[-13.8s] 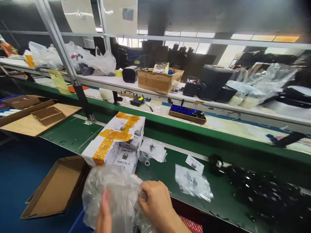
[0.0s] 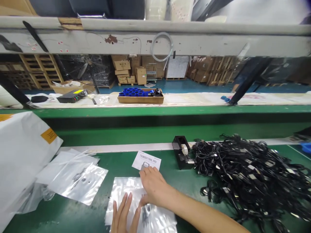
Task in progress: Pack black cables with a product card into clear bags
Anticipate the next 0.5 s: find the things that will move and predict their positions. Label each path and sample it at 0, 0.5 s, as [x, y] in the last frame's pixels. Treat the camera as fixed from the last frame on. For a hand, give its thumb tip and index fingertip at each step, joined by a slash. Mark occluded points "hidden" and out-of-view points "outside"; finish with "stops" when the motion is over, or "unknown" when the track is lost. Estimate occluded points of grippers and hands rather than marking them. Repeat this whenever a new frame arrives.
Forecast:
left hand: [145, 229]/[141, 209] [144, 227]/[128, 203]
right hand: [140, 207]/[141, 180] [148, 218]/[147, 193]

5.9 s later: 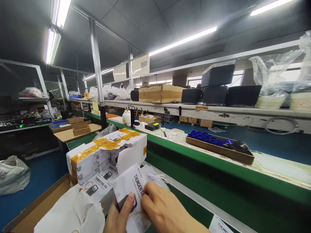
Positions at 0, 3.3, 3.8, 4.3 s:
stack of printed product cards: [132, 196] outside outside outside
left hand: [134, 192]/[128, 183] outside unknown
right hand: [145, 203]/[145, 205] outside outside outside

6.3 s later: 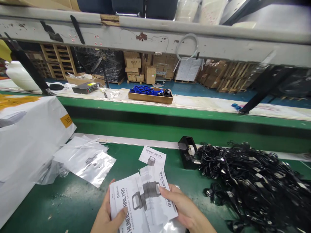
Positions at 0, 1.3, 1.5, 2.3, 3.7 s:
stack of printed product cards: [143, 199] [146, 216] [145, 208] [159, 181] [158, 184]
right hand: [160, 188]/[156, 186] outside/[122, 194] outside/[135, 193] [167, 193]/[175, 159] [169, 190]/[169, 164]

